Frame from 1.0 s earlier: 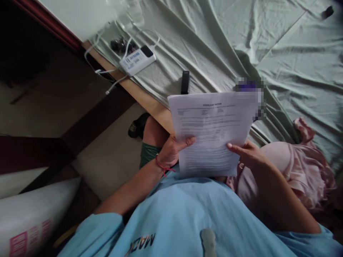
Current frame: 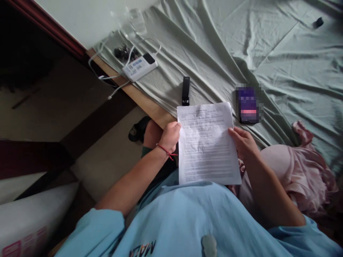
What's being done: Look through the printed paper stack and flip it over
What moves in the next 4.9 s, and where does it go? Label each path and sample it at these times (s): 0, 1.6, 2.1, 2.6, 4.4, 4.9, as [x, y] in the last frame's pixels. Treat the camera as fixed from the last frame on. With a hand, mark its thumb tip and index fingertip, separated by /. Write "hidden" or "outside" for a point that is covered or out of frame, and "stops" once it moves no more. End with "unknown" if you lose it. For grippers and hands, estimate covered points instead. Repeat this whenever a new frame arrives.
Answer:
stack of printed papers: [207, 144] [204, 139] stops
left hand: [183, 124]/[181, 131] [184, 117]/[183, 118] [183, 116]/[185, 121] [177, 118]/[180, 122] [178, 118]/[176, 127] [179, 118]/[179, 127]
right hand: [227, 129]/[223, 130] [197, 105]/[182, 94] [198, 107]/[186, 93] [230, 125]/[227, 125] unknown

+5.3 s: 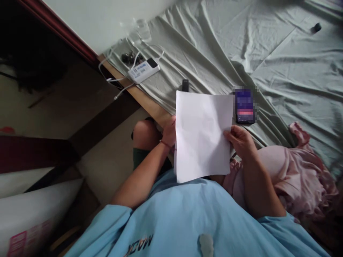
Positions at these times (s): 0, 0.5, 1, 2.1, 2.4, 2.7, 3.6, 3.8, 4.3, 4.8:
stack of printed papers: [202, 138] [203, 139] [205, 139] [204, 140] [209, 139] [209, 140] [208, 142] [209, 141] [209, 139] [210, 145]
right hand: [223, 132]/[223, 132] [224, 132]/[226, 134] [222, 132]/[223, 133] [245, 125]/[233, 116] [255, 123]/[230, 121] [231, 132]/[227, 133] [230, 127]/[225, 134] [232, 126]/[226, 130] [240, 124]/[228, 129] [242, 130]/[231, 129]

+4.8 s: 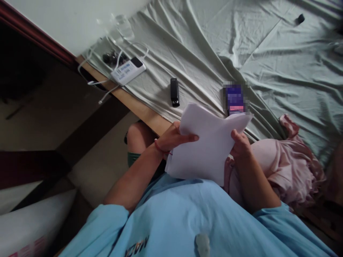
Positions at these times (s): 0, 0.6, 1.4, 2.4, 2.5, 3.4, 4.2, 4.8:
stack of printed papers: [203, 145] [205, 126] [196, 136] [193, 147] [192, 147] [194, 150] [193, 149] [193, 148]
left hand: [197, 139]/[196, 133] [187, 132]/[185, 134] [179, 155]/[180, 155] stops
right hand: [232, 127]/[223, 126] [229, 121]/[224, 126] [227, 121]/[220, 119] [220, 121]/[220, 111] [216, 117]/[214, 107] [190, 128]/[185, 121] [221, 133]/[220, 131] [220, 129]/[218, 133]

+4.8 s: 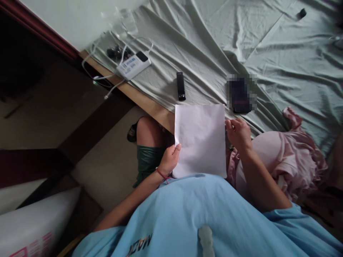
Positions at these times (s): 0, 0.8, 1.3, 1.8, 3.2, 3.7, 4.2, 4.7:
left hand: [181, 144]/[175, 154] [181, 144]/[175, 154] [180, 144]/[175, 154] [181, 144]/[175, 154] [181, 143]/[176, 154] [182, 143]/[178, 153] [181, 142]/[184, 145] [181, 143]/[179, 153]
right hand: [227, 121]/[224, 126] [219, 121]/[222, 126] [221, 121]/[223, 117] [219, 120]/[221, 117] [224, 121]/[224, 122] [223, 120]/[225, 118] [219, 117]/[218, 122] [217, 118]/[218, 123]

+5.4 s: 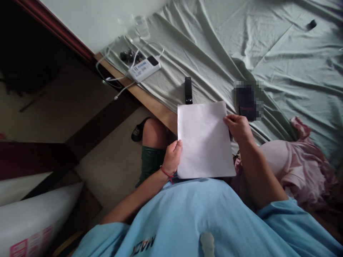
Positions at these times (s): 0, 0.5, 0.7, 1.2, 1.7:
stack of printed papers: [204, 141] [205, 141] [206, 142] [209, 141] [211, 141]
left hand: [183, 139]/[183, 149] [184, 140]/[184, 149] [186, 141]/[183, 151] [187, 147]/[185, 154] [189, 146]/[187, 155]
right hand: [222, 118]/[222, 122] [224, 121]/[226, 124] [226, 123]/[229, 126] [228, 122]/[229, 124] [233, 138]/[234, 141]

